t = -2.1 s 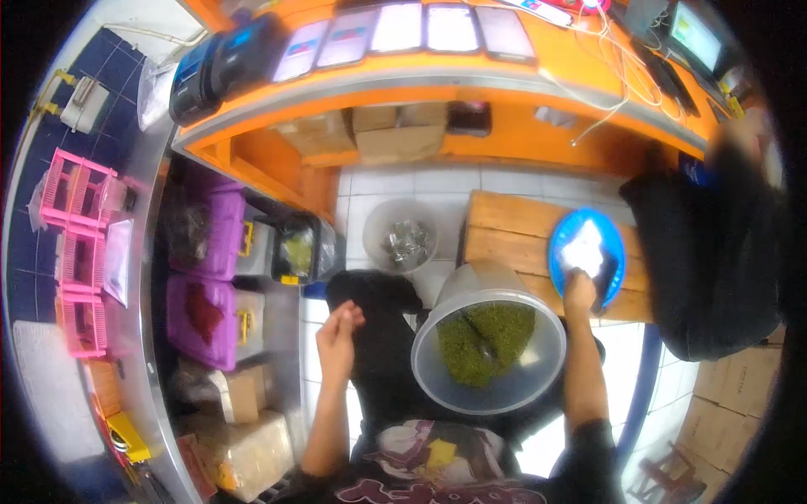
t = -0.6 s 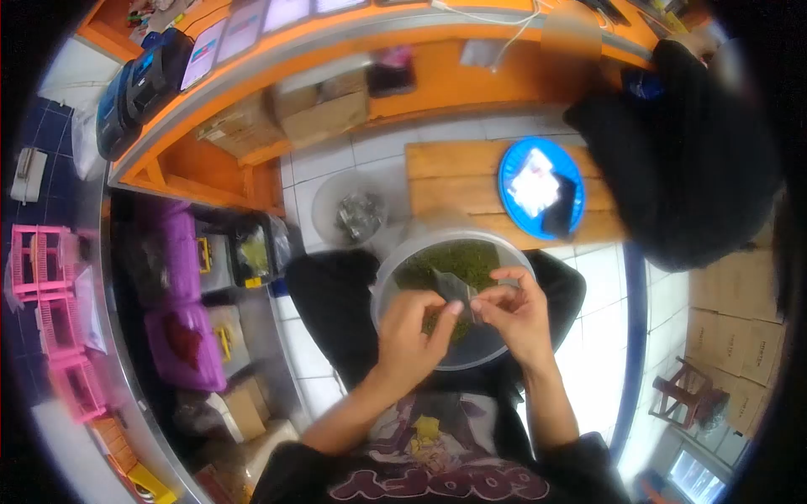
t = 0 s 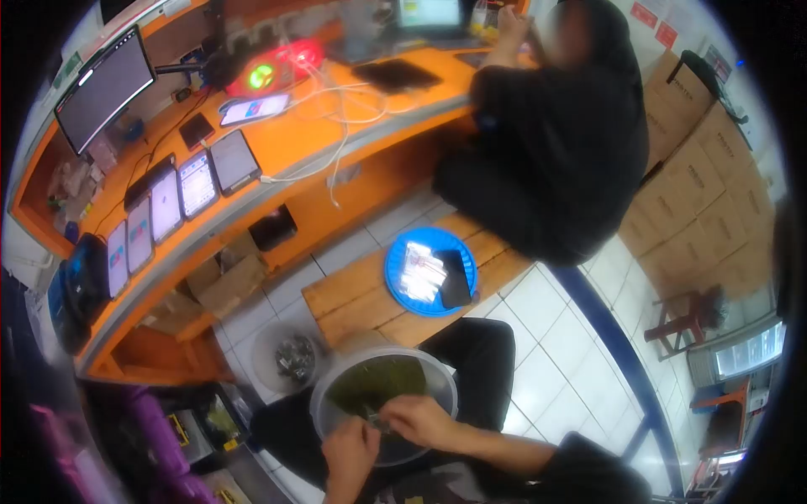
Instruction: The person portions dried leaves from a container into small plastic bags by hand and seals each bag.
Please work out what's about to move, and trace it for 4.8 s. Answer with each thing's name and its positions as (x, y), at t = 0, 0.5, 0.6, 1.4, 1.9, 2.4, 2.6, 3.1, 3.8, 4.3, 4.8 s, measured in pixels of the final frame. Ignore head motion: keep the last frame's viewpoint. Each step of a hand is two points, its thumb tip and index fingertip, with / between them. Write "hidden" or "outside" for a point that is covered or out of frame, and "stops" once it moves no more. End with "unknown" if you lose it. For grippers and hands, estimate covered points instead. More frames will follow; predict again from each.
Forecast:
metal spoon: (383, 401) (383, 401) (383, 401) (368, 406) (359, 409) (384, 394) (406, 390) (416, 384) (403, 405) hidden hidden
small clear zip bag: (376, 422) (384, 445) (379, 455) (272, 471) (283, 468) (300, 467) (332, 465) (359, 448) (371, 427) (381, 425) (384, 428)
left hand: (372, 430)/(366, 430) (372, 439)/(372, 442) (368, 439)/(360, 435) (285, 467)/(260, 453) (294, 468)/(268, 451) (318, 470)/(283, 447) (349, 471)/(315, 443) (375, 454)/(342, 426) (389, 432)/(352, 411) (377, 427)/(355, 407) (378, 425)/(377, 424)
right hand: (390, 427)/(385, 416) (395, 458)/(389, 451) (393, 461)/(377, 456) (365, 402)/(374, 398) (348, 414)/(344, 406) (373, 404)/(378, 394) (395, 399)/(402, 389) (408, 386)/(416, 378) (395, 424)/(392, 407) (404, 417)/(397, 413) (394, 426)/(375, 395)

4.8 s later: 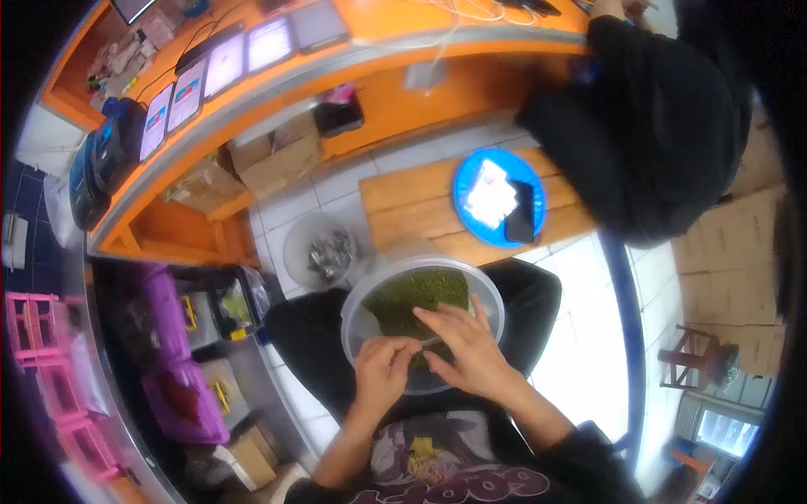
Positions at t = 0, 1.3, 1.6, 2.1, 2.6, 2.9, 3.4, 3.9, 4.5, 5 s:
small clear zip bag: hidden hidden (494, 217) (529, 228) (433, 352) (421, 348) (415, 347) (423, 387) (401, 379) (275, 375)
left hand: (412, 346)/(411, 344) (305, 303)/(299, 300) (298, 305)/(295, 299) (372, 328)/(373, 316) (423, 354)/(429, 349) (409, 349)/(398, 342) (418, 355)/(414, 355) (414, 385)/(413, 387) (406, 388)/(387, 353) (286, 380)/(270, 350)
right hand: (432, 351)/(424, 309) (491, 230)/(490, 225) (498, 230)/(499, 222) (518, 230)/(526, 233) (445, 358)/(446, 333) (434, 349)/(436, 323) (424, 353)/(428, 331) (421, 420)/(420, 406) (418, 353)/(410, 356) (392, 319)/(400, 312)

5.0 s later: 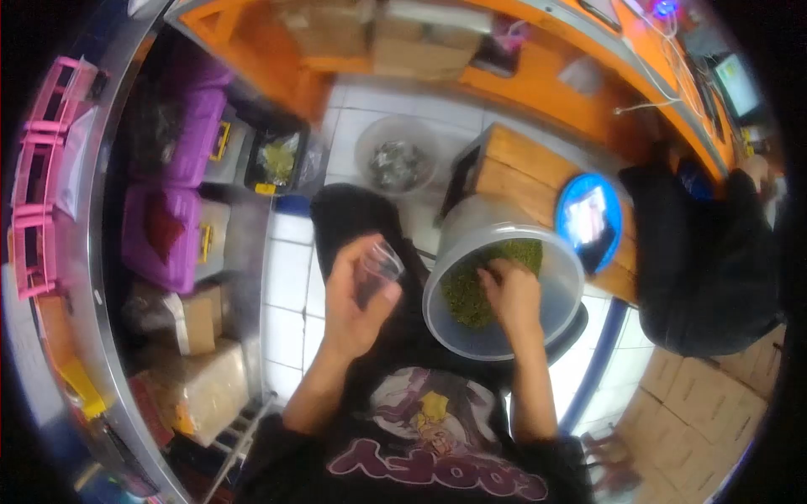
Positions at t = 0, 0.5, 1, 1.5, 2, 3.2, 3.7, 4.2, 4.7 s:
metal spoon: (480, 268) (468, 269) (531, 302) (562, 332) (464, 268) (558, 329) (541, 315) (524, 301) (506, 286)
small clear zip bag: (376, 271) (372, 265) (443, 312) (505, 323) (471, 311) (510, 319) (514, 309) (511, 321) (451, 168)
left hand: (397, 286)/(378, 236) (392, 278)/(376, 233) (448, 331)/(446, 275) (515, 336)/(514, 291) (458, 293)/(488, 282) (511, 334)/(516, 291) (508, 320)/(520, 281) (509, 318)/(506, 305) (428, 163)/(425, 162)
right hand: (485, 271)/(494, 268) (465, 273)/(470, 265) (532, 299)/(533, 300) (573, 346)/(583, 345) (472, 267)/(474, 262) (561, 334)/(564, 325) (520, 322)/(521, 310) (526, 326)/(531, 314) (619, 271)/(626, 264)

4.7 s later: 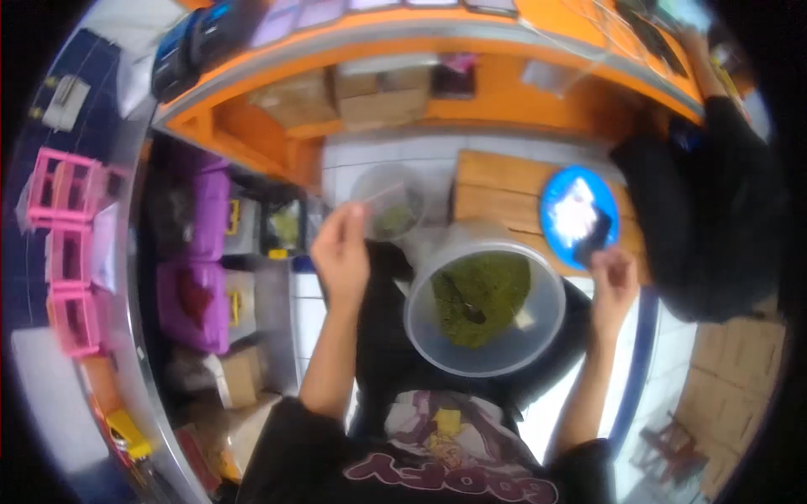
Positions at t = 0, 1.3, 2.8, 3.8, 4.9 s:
metal spoon: (462, 301) (462, 301) (462, 301) (462, 301) (430, 307)
small clear zip bag: hidden (521, 321) (468, 369) (414, 320) (355, 321)
left hand: (361, 212)/(365, 211) (509, 308)/(519, 304) (476, 344)/(466, 346) (429, 337)/(420, 290) (359, 335)/(369, 293)
right hand: (593, 258)/(600, 248) (508, 336)/(523, 322) (464, 394)/(468, 373) (484, 308)/(482, 313) (437, 303)/(449, 303)

